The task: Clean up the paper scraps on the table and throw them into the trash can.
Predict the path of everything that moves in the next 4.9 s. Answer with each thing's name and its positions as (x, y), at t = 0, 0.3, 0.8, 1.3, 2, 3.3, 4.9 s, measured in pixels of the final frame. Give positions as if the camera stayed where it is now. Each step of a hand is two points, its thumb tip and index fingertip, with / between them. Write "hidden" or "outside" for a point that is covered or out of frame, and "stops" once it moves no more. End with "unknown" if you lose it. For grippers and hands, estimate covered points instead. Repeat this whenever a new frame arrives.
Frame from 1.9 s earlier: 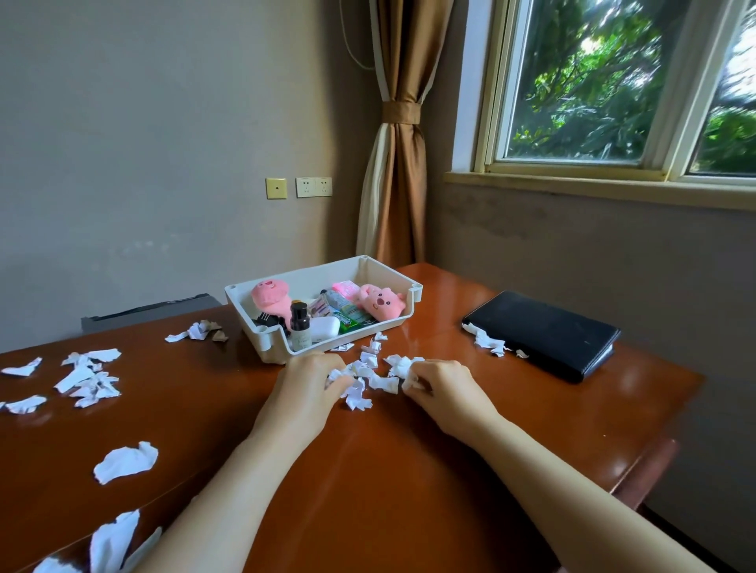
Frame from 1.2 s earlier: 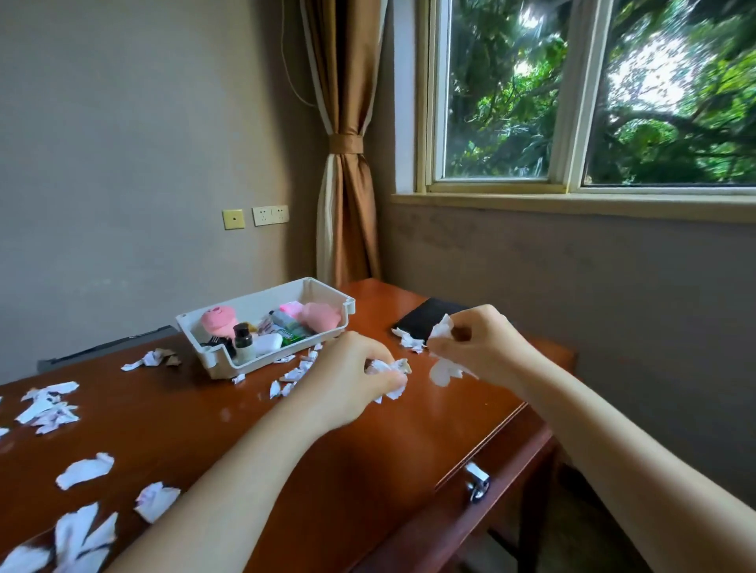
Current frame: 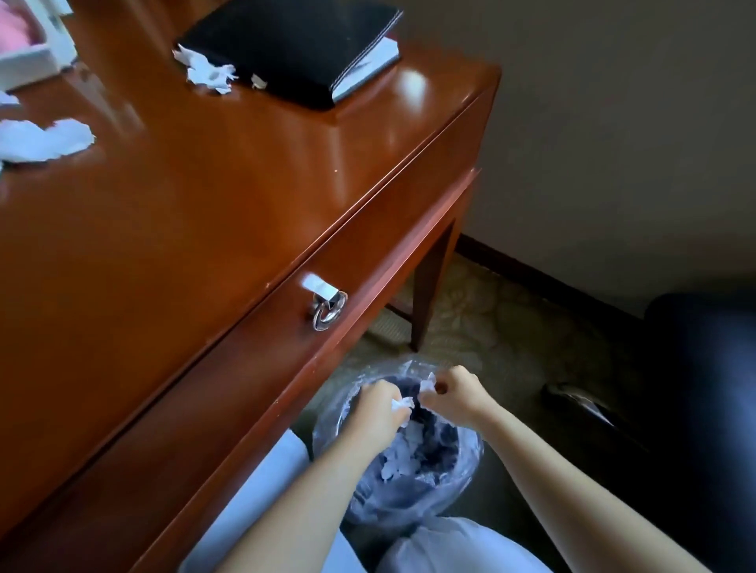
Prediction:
bunch of white paper scraps: (403, 404) (397, 438) hidden hidden hidden hidden hidden
bunch of white paper scraps: (428, 385) (414, 424) hidden hidden hidden hidden hidden
bunch of white paper scraps: (207, 71) (207, 71) (207, 71) (207, 71) (207, 71) (111, 67) (38, 150)
left hand: (402, 405)/(391, 418) (393, 418)/(392, 413) (401, 416)/(399, 425) (378, 421)/(387, 402) outside outside outside
right hand: (425, 386)/(444, 404) (418, 420)/(417, 419) (425, 400)/(425, 403) (406, 335)/(392, 331) (167, 199)/(177, 121) (81, 66)/(118, 57) (10, 151)/outside

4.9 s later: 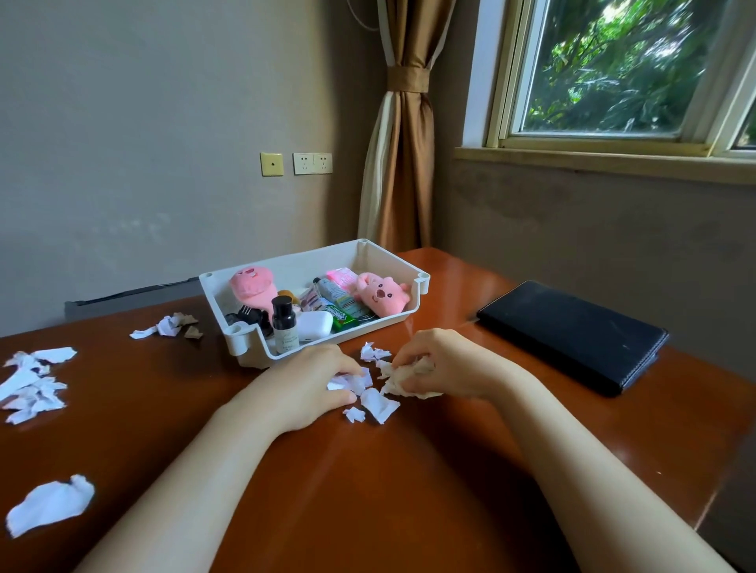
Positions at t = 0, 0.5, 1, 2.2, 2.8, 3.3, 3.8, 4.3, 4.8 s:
bunch of white paper scraps: (352, 383) (354, 388) (357, 393) (500, 385) outside outside outside hidden hidden
bunch of white paper scraps: (408, 378) (403, 379) (404, 378) (585, 362) outside outside outside hidden hidden
right hand: (402, 380)/(388, 366) (404, 380)/(395, 372) (408, 377)/(400, 373) (588, 352)/(584, 351) outside outside outside outside outside

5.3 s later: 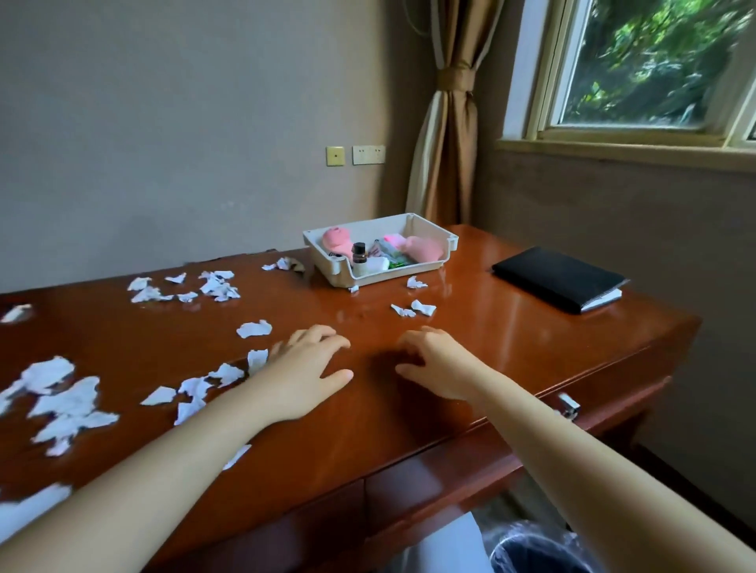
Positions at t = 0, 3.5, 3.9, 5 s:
bunch of white paper scraps: (224, 376) (186, 399) (190, 397) (199, 392)
bunch of small white paper scraps: (416, 308) (287, 371) (229, 423) (238, 374)
left hand: (353, 365)/(354, 336) (90, 412)/(58, 395) unknown
right hand: (395, 366)/(396, 345) (255, 375)/(260, 351) (203, 421)/(220, 356) (238, 387)/(232, 354)

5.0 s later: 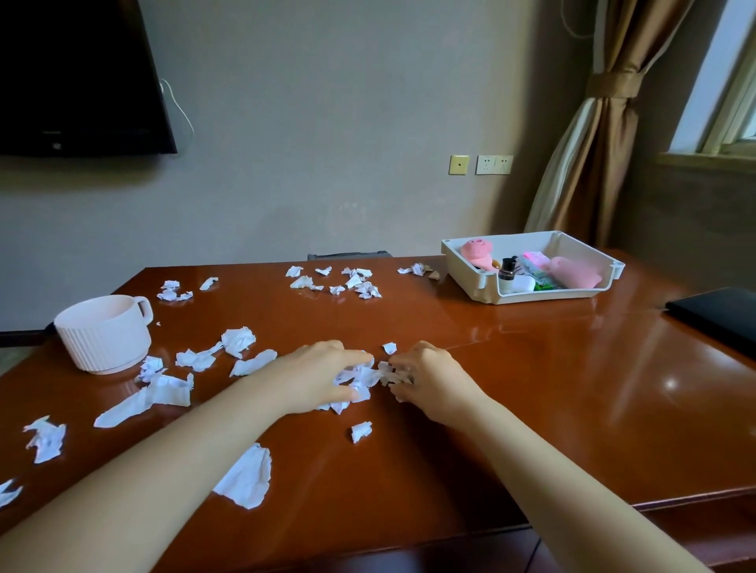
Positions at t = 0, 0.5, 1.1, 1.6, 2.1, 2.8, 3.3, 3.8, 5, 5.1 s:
bunch of white paper scraps: (352, 383) (359, 377) (407, 326) (650, 381) outside outside hidden hidden hidden hidden
bunch of small white paper scraps: (393, 375) (398, 373) (482, 334) outside outside outside hidden hidden hidden hidden
left hand: (359, 387)/(375, 350) (313, 401)/(316, 372) (409, 322)/(407, 326) (656, 380)/(659, 395) outside outside outside outside (308, 436)/(288, 372) (290, 448)/(266, 380)
right hand: (393, 388)/(386, 354) (398, 385)/(394, 371) (471, 335)/(473, 334) (739, 394)/outside outside outside outside outside (351, 385)/(374, 340) (339, 379)/(360, 341)

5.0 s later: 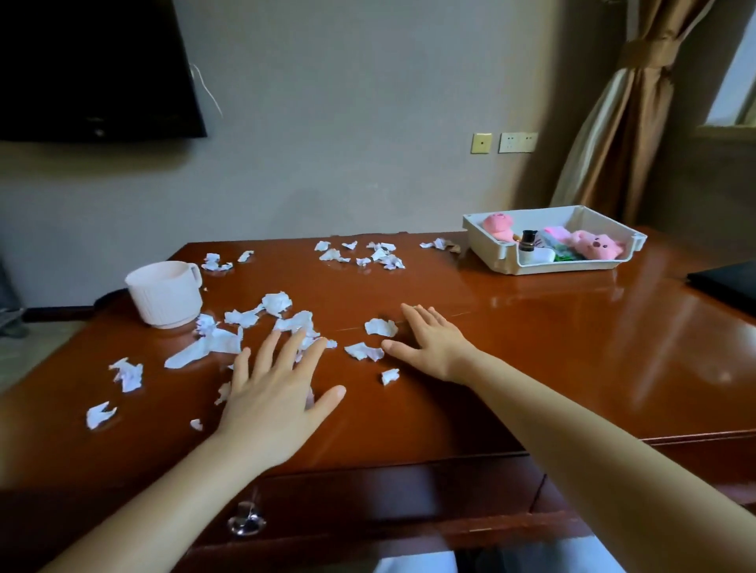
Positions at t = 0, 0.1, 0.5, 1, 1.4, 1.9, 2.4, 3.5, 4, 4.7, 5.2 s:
bunch of large white paper scraps: (307, 397) (307, 397) (281, 375) (268, 358) (258, 356) (265, 345) (263, 341) (531, 299) outside outside outside
bunch of white paper scraps: (380, 327) (380, 328) (347, 335) (319, 334) (318, 336) (296, 324) (301, 323) (569, 291) outside outside outside
left hand: (345, 375)/(325, 324) (330, 384)/(306, 330) (311, 366)/(282, 323) (283, 354)/(273, 319) (258, 356)/(218, 314) (265, 333)/(263, 315) (253, 342)/(267, 333) (518, 287)/(528, 292) outside outside outside
right hand: (379, 338)/(399, 302) (368, 333)/(386, 303) (323, 363)/(336, 321) (314, 338)/(315, 313) (321, 351)/(319, 320) (291, 344)/(286, 330) (306, 330)/(308, 330) (561, 282)/(574, 290) outside outside outside

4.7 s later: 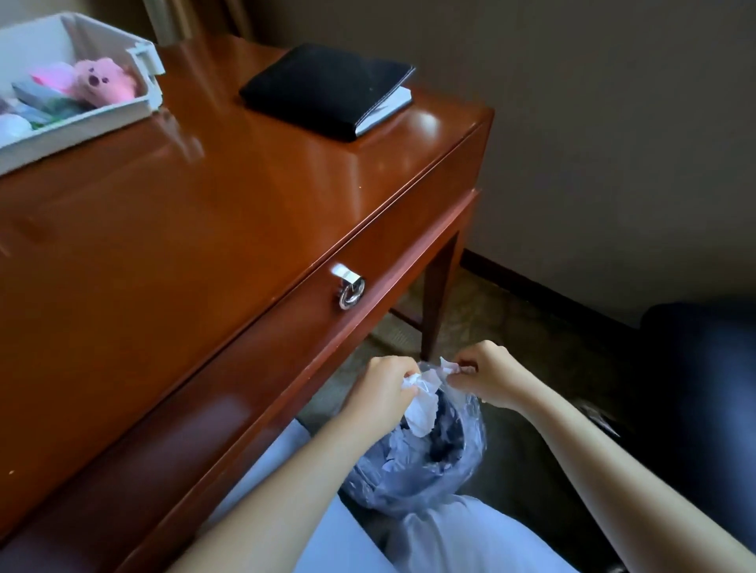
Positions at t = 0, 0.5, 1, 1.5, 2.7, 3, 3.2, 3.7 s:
bunch of large white paper scraps: (421, 401) (407, 430) hidden hidden hidden hidden hidden hidden
bunch of white paper scraps: (451, 369) (428, 417) hidden hidden hidden hidden hidden hidden
left hand: (412, 382)/(415, 385) (409, 401)/(405, 387) (410, 400)/(406, 382) (350, 415)/(364, 388) unknown
right hand: (452, 377)/(473, 387) (424, 411)/(429, 420) (424, 394)/(427, 395) (372, 351)/(366, 352) outside outside unknown

